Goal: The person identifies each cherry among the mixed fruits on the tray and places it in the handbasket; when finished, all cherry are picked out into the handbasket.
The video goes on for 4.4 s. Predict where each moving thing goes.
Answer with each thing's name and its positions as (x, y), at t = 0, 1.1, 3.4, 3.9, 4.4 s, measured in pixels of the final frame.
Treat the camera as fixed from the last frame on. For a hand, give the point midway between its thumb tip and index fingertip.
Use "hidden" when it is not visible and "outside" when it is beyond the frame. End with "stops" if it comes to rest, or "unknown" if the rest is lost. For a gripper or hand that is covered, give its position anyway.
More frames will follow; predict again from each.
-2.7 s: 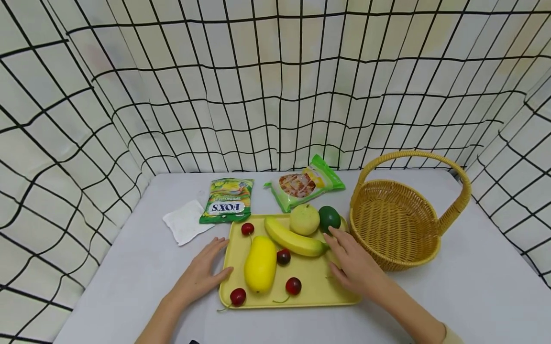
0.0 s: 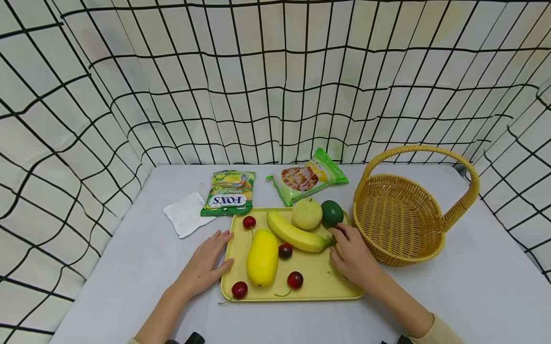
right hand: (320, 238) (321, 240) (361, 216) (361, 215) (358, 220)

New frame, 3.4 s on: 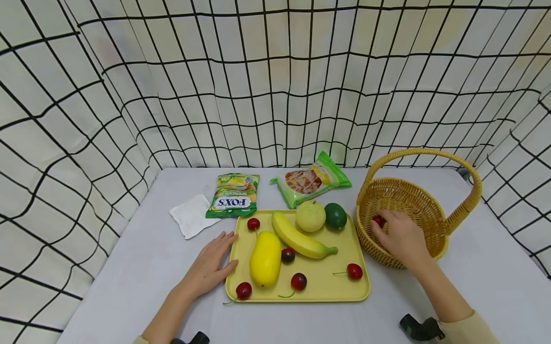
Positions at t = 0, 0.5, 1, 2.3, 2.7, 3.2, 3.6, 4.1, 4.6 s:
right hand: (364, 218) (364, 217) (361, 223) (359, 218) (350, 217) (327, 228) (311, 237) (295, 245) (285, 252)

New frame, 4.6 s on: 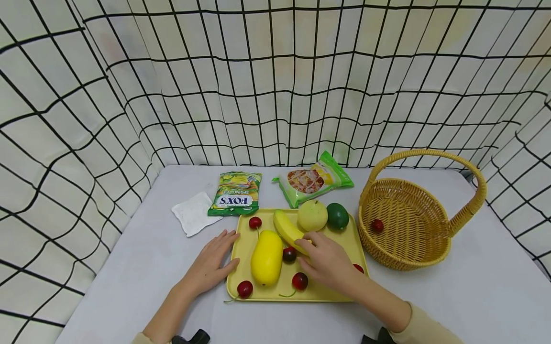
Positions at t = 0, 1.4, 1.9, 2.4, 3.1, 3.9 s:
dark red cherry: (289, 255) (289, 255) (288, 257) (288, 257) (290, 260) (302, 255)
right hand: (287, 251) (277, 256) (280, 262) (280, 263) (280, 263) (287, 256)

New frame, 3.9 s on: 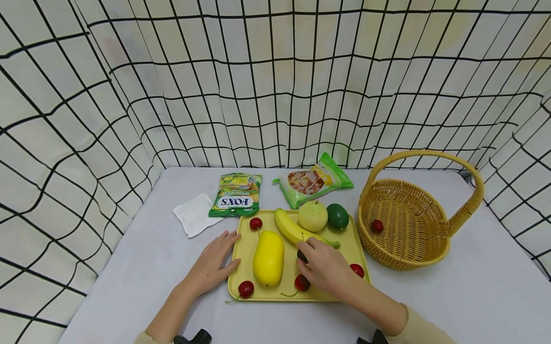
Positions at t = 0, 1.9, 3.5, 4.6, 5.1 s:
dark red cherry: (302, 255) (374, 230) (381, 229) (377, 232) hidden
right hand: (288, 255) (357, 229) (364, 228) (365, 223) (362, 222)

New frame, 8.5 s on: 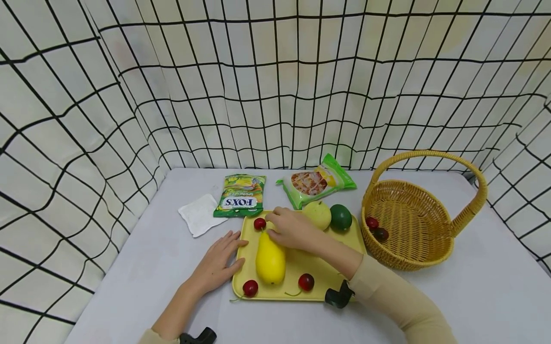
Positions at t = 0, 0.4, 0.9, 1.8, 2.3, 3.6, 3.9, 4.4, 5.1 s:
red cherry: (259, 224) (259, 224) (256, 225) (256, 224) (255, 224) (255, 225) (259, 227) (271, 230) (296, 242)
right hand: (257, 226) (250, 224) (243, 225) (246, 224) (245, 226) (241, 226) (244, 227) (256, 231) (282, 243)

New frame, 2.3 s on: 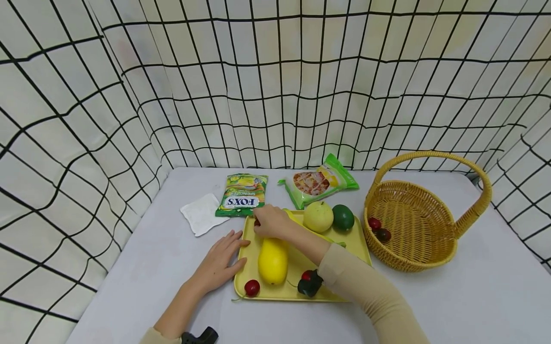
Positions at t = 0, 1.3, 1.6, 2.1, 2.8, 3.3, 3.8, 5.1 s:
red cherry: (257, 224) (258, 225) (261, 226) (273, 230) (298, 242) (312, 241) (336, 232) (378, 222)
right hand: (247, 225) (243, 226) (246, 227) (258, 231) (284, 243) (297, 242) (320, 234) (363, 222)

